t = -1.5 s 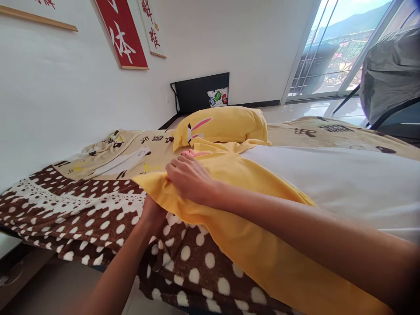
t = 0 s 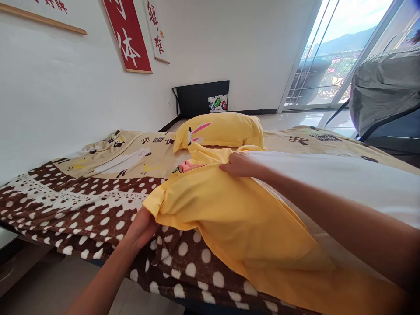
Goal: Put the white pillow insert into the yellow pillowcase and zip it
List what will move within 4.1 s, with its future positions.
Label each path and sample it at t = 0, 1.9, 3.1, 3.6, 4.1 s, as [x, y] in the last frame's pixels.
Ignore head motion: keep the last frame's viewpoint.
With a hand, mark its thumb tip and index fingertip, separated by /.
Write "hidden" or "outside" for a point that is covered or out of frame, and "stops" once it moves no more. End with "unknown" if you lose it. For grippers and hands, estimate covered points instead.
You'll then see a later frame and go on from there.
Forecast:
yellow pillowcase: [230, 208] [206, 206] [215, 201] [222, 202] [219, 204]
white pillow insert: [331, 179] [267, 176] [326, 211] [320, 208] [315, 206]
left hand: [162, 200]/[164, 190] [141, 219]/[144, 206] [148, 199]/[153, 187] [165, 205]/[169, 194] [139, 205]/[141, 206]
right hand: [220, 166]/[229, 169] [183, 148]/[183, 150] [219, 250]/[223, 255] [237, 249]/[238, 254] [239, 248]/[239, 254]

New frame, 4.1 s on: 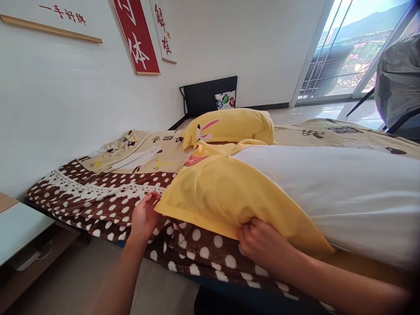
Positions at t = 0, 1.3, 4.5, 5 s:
yellow pillowcase: [230, 194] [219, 202] [251, 180] [250, 200]
white pillow insert: [328, 192] [334, 191] [373, 174] [391, 216]
left hand: [156, 194]/[158, 195] [185, 177]/[185, 180] unknown
right hand: [250, 234]/[251, 241] [252, 214]/[256, 214] [379, 213]/[388, 234] [263, 170]/[280, 170]

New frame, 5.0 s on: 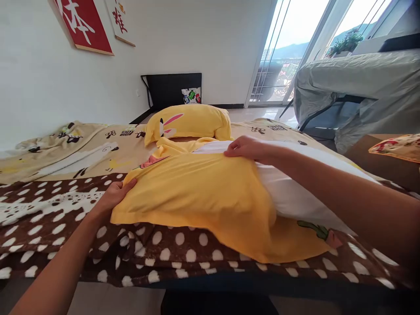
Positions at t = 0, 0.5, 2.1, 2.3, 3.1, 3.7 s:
yellow pillowcase: [207, 192] [197, 195] hidden [202, 191] [179, 162] [185, 146]
white pillow insert: [295, 191] [278, 188] hidden outside [376, 207] [335, 184]
left hand: [141, 179]/[133, 194] [145, 187]/[127, 197] unknown
right hand: [216, 164]/[229, 163] [238, 147]/[242, 150] [280, 56]/[254, 86] [218, 104]/[198, 127] [301, 84]/[312, 109] [302, 60]/[324, 85]

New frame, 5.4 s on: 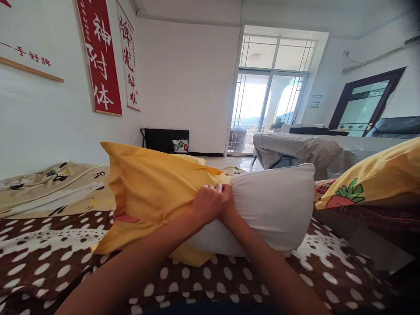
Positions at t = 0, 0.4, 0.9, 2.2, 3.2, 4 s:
yellow pillowcase: [157, 188] [156, 191] [158, 192] [166, 196] [164, 190] [165, 199]
white pillow insert: [253, 206] [270, 211] [269, 213] [250, 224] [236, 217] [236, 224]
left hand: [220, 192]/[221, 191] [202, 206]/[203, 207] [205, 232]/[206, 224] [118, 196]/[119, 189] [113, 201]/[113, 198] [114, 203]/[115, 199]
right hand: [209, 189]/[204, 192] [220, 200]/[222, 199] [191, 170]/[199, 179] [213, 165]/[216, 172] [218, 161]/[220, 168] [223, 167]/[224, 173]

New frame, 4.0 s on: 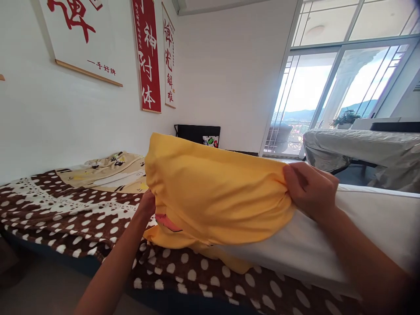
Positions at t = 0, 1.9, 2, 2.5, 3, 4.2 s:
yellow pillowcase: [213, 194] [212, 194] [212, 194] [214, 191] [211, 186] [220, 203]
white pillow insert: [308, 241] [313, 223] [316, 225] [300, 234] [304, 231] [317, 226]
left hand: [165, 190]/[165, 187] [173, 173]/[167, 175] [170, 178]/[164, 176] [171, 176]/[171, 179] [160, 169]/[159, 183] [172, 147]/[170, 152]
right hand: [288, 168]/[287, 176] [240, 161]/[237, 170] [243, 159]/[239, 167] [244, 168]/[247, 170] [263, 167]/[277, 172] [190, 157]/[192, 157]

